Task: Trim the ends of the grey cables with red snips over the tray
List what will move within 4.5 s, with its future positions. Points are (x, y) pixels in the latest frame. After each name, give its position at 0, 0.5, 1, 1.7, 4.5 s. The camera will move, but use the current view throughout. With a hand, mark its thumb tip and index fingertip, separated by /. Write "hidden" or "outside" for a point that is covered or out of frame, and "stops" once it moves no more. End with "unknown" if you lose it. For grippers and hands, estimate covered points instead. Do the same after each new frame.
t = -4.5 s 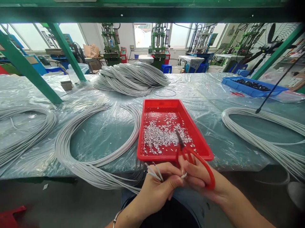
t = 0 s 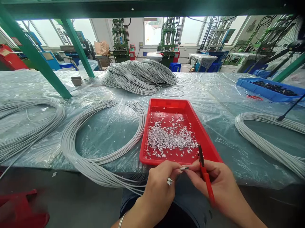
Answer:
red-handled snips: (205, 174) (210, 174) (207, 157) (205, 187) hidden
bunch of grey cables: (168, 182) (167, 170) (159, 169) (161, 169) (150, 191)
left hand: (180, 167)/(184, 174) (189, 166)/(189, 184) (180, 160)/(184, 166) (190, 165)/(186, 166) (151, 168)/(173, 173)
right hand: (179, 170)/(185, 176) (187, 167)/(191, 175) (198, 165)/(195, 154) (204, 198)/(192, 172) unknown

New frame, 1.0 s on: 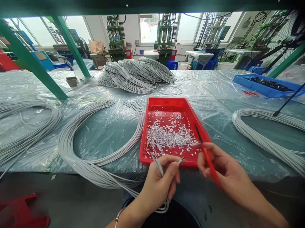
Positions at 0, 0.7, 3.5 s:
red-handled snips: (207, 155) (205, 184) hidden
bunch of grey cables: (160, 168) (161, 169) (151, 192)
left hand: (181, 159)/(184, 164) (190, 163)/(186, 164) (151, 169)/(174, 173)
right hand: (198, 164)/(195, 152) (205, 195)/(192, 169) unknown

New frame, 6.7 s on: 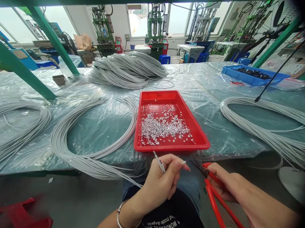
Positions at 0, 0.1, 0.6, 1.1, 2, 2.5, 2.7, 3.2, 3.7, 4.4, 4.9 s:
red-handled snips: (211, 184) (208, 184) (207, 167) (206, 146) (225, 166) (204, 177) (205, 179) (209, 180) (207, 152) (200, 167) (205, 169)
bunch of grey cables: (161, 167) (161, 168) (160, 170) (162, 166) (157, 160) (158, 165) (159, 167) (159, 166) (155, 155) (154, 155) (167, 166)
left hand: (184, 156)/(187, 171) (186, 157)/(188, 172) (184, 157)/(189, 171) (191, 159)/(186, 169) (183, 152)/(181, 161) (189, 159)/(188, 167) (189, 161)/(191, 166) (186, 163)/(193, 165) (182, 148)/(184, 150) (179, 149)/(182, 151) (188, 166)/(190, 174)

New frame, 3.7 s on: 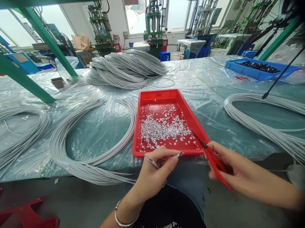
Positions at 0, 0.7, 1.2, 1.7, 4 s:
red-handled snips: (212, 158) (204, 173) (210, 176) (216, 179) (226, 178)
bunch of grey cables: (154, 163) (153, 163) (168, 174) (156, 171) (156, 175)
left hand: (184, 156)/(186, 158) (181, 157)/(184, 158) (190, 175)/(193, 182) (179, 167)/(172, 170) (195, 176)/(191, 189)
right hand: (207, 168)/(203, 164) (205, 194)/(194, 175) unknown

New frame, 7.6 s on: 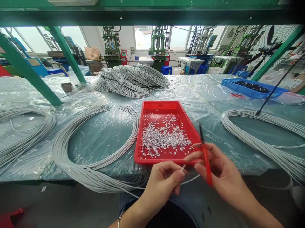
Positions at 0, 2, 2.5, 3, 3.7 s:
red-handled snips: (205, 157) hidden (186, 129) (188, 169) (190, 164)
bunch of grey cables: (167, 181) (163, 190) (161, 176) (156, 171) (157, 171)
left hand: (188, 167)/(183, 177) (186, 174)/(179, 185) (174, 160)/(171, 160) (167, 154)/(167, 156) (172, 153)/(168, 156)

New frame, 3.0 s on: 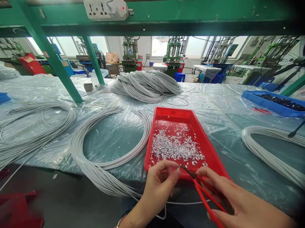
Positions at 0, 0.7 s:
right hand: (205, 205)/(192, 171) (203, 187)/(192, 173)

